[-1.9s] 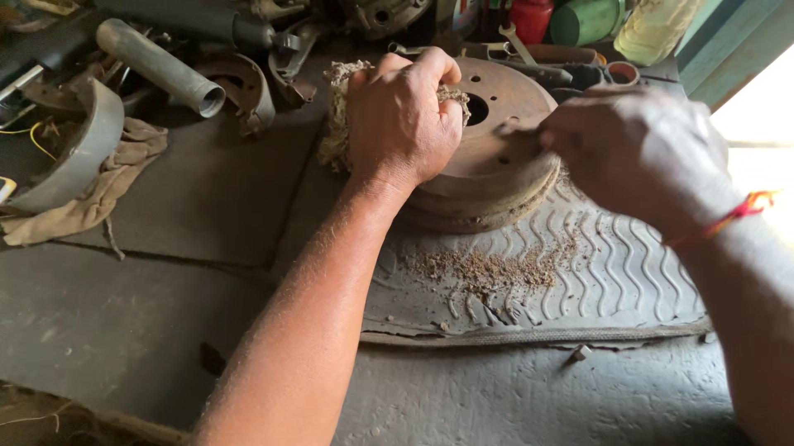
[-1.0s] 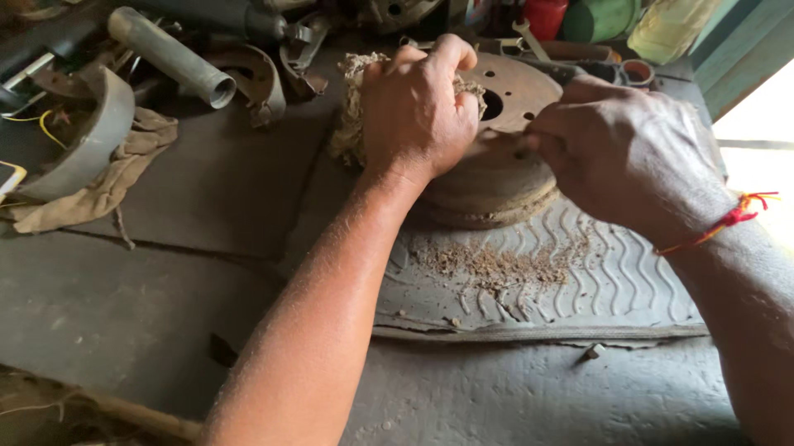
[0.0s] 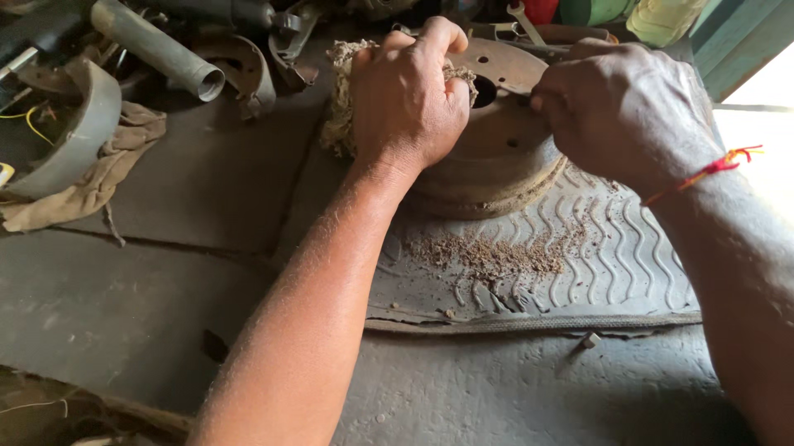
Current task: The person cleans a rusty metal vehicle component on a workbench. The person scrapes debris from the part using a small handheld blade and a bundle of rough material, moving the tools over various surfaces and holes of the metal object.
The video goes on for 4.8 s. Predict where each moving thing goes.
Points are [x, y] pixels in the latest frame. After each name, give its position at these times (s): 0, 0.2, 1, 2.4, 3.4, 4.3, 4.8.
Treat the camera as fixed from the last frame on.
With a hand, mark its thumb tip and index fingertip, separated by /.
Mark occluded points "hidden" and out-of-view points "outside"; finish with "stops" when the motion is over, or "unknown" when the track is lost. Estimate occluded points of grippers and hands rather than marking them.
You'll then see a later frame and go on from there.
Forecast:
long flat metal blade: [639, 100] [636, 96] [609, 106] [645, 112] [631, 124] [620, 133] [659, 156]
left hand: [442, 76]/[453, 45] [440, 75]/[452, 43] [442, 71]/[452, 41] [443, 73]/[454, 39] [440, 62]/[452, 29] [441, 55]/[452, 21] [434, 63]/[444, 31]
right hand: [535, 104]/[539, 99] [533, 97]/[537, 95] [520, 97]/[526, 94] [550, 108]/[551, 107] [524, 125]/[514, 120] [523, 139]/[513, 133] [559, 117]/[551, 111]

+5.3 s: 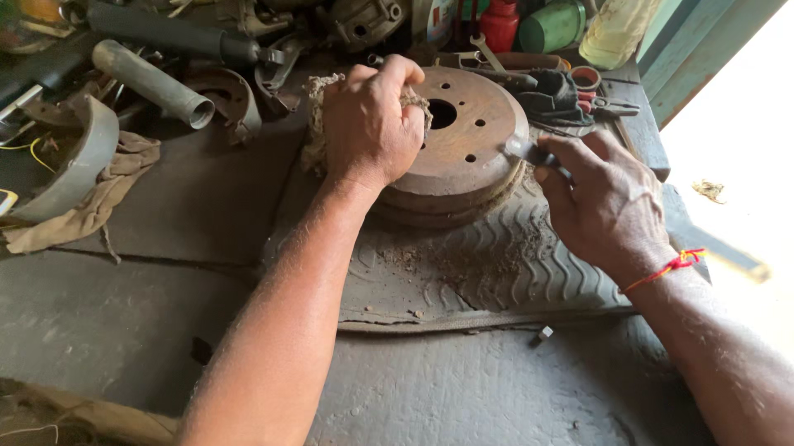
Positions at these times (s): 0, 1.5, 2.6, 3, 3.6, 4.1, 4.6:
rusty brake drum: [440, 139] [455, 169] stops
bundle of cotton waste: [316, 121] [345, 121] stops
long flat metal blade: [633, 207] [629, 181] [631, 166] [619, 163] [620, 158] [621, 157] [631, 187]
left hand: [404, 103]/[414, 80] [444, 136]/[466, 107] [444, 126]/[462, 98] stops
right hand: [540, 168]/[536, 149] [543, 168]/[556, 170] [532, 173]/[561, 172] [525, 174]/[550, 168] [522, 167]/[556, 174] [518, 171]/[551, 168] [539, 188]/[543, 172]

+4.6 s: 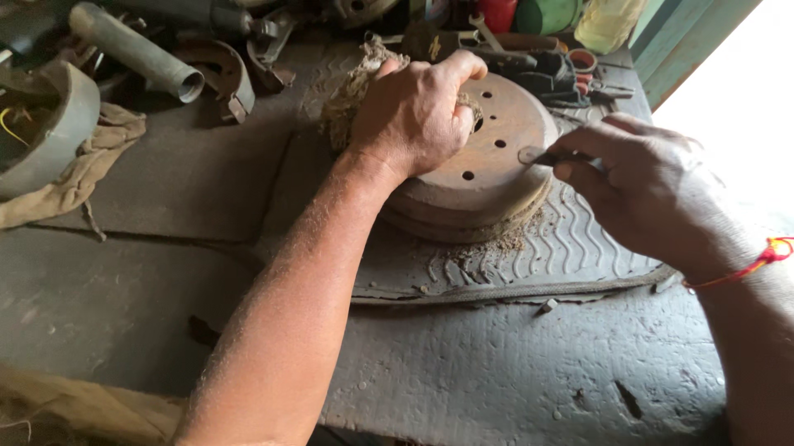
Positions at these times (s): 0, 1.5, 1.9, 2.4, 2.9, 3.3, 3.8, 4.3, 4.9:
bundle of cotton waste: [347, 94] [332, 93] [345, 103] [329, 94] [339, 108] [328, 99] [337, 107] [324, 97] [328, 100]
long flat metal blade: [651, 171] [680, 157] [673, 162] [667, 155] [654, 155] [668, 158] [651, 160] [677, 102] [647, 86]
left hand: [458, 99]/[478, 68] [444, 94]/[458, 62] [451, 92]/[461, 57] [446, 89]/[459, 55] [447, 92]/[459, 59] [443, 91]/[456, 57] [447, 92]/[462, 57] [439, 91]/[456, 56] [440, 92]/[456, 56]
right hand: [557, 169]/[559, 154] [559, 145]/[570, 148] [550, 147]/[566, 144] [555, 143]/[567, 143] [565, 137]/[577, 136] [565, 142]/[579, 138] [555, 139]/[568, 138] [571, 141]/[580, 114] [625, 133]/[624, 129]

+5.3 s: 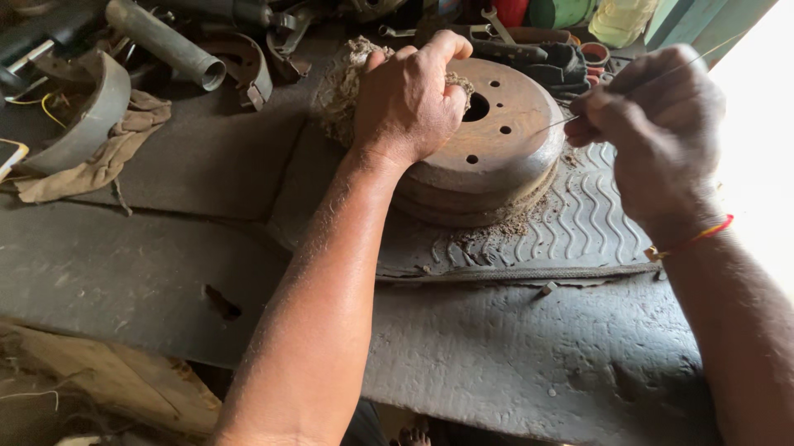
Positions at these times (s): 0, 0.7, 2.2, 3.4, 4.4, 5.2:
long flat metal blade: [645, 84] [659, 89] [653, 83] [629, 72] [621, 63] [601, 57]
right hand: [608, 92]/[624, 84] [569, 112]/[591, 105] [559, 105]/[584, 98] [542, 108]/[559, 111] [539, 101]/[555, 103] [523, 93]/[545, 93]

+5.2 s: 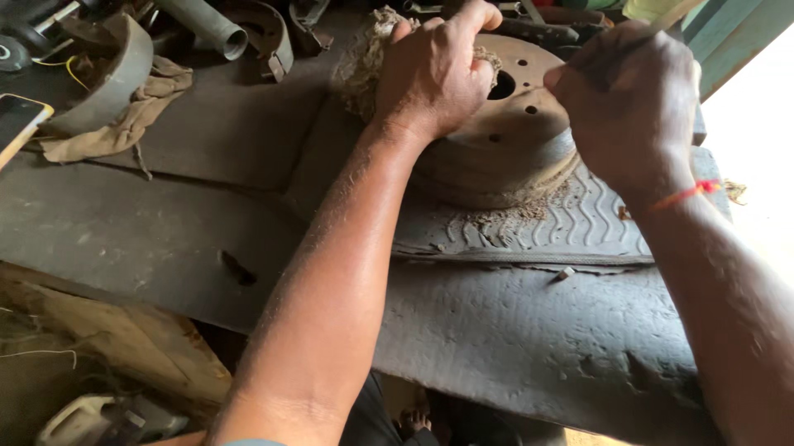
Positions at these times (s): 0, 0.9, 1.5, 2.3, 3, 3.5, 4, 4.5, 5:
long flat metal blade: [639, 40] [640, 97] [638, 75] [639, 80] [635, 87] [633, 109] [668, 118] [664, 118] [644, 116]
right hand: [552, 76]/[575, 76] [548, 103]/[562, 91] [537, 98]/[543, 90] [540, 93]/[542, 94] [545, 101]/[545, 101] [541, 120]/[546, 112] [564, 116]/[573, 110] [564, 105]/[567, 98] [559, 102]/[560, 93]

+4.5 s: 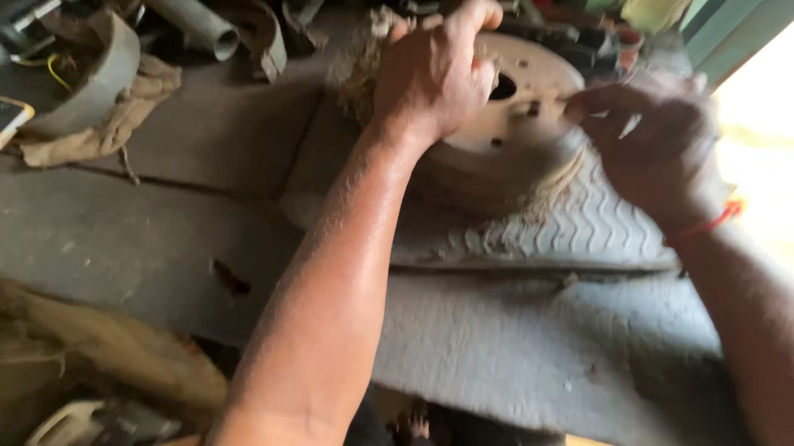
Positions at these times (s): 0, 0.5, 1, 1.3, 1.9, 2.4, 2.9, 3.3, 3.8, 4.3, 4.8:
long flat metal blade: [676, 116] [656, 114] [707, 98] [719, 99] [710, 105] [701, 85] [722, 86] [734, 90] [728, 121] [711, 98] [712, 67]
right hand: [573, 101]/[576, 95] [567, 99]/[569, 89] [608, 95]/[609, 92] [602, 95]/[607, 87] [590, 100]/[595, 93] [586, 104]/[592, 99] [643, 80]/[652, 74] [665, 90]/[662, 82] [609, 97]/[629, 86] [612, 97]/[606, 92] [603, 87]/[597, 84]

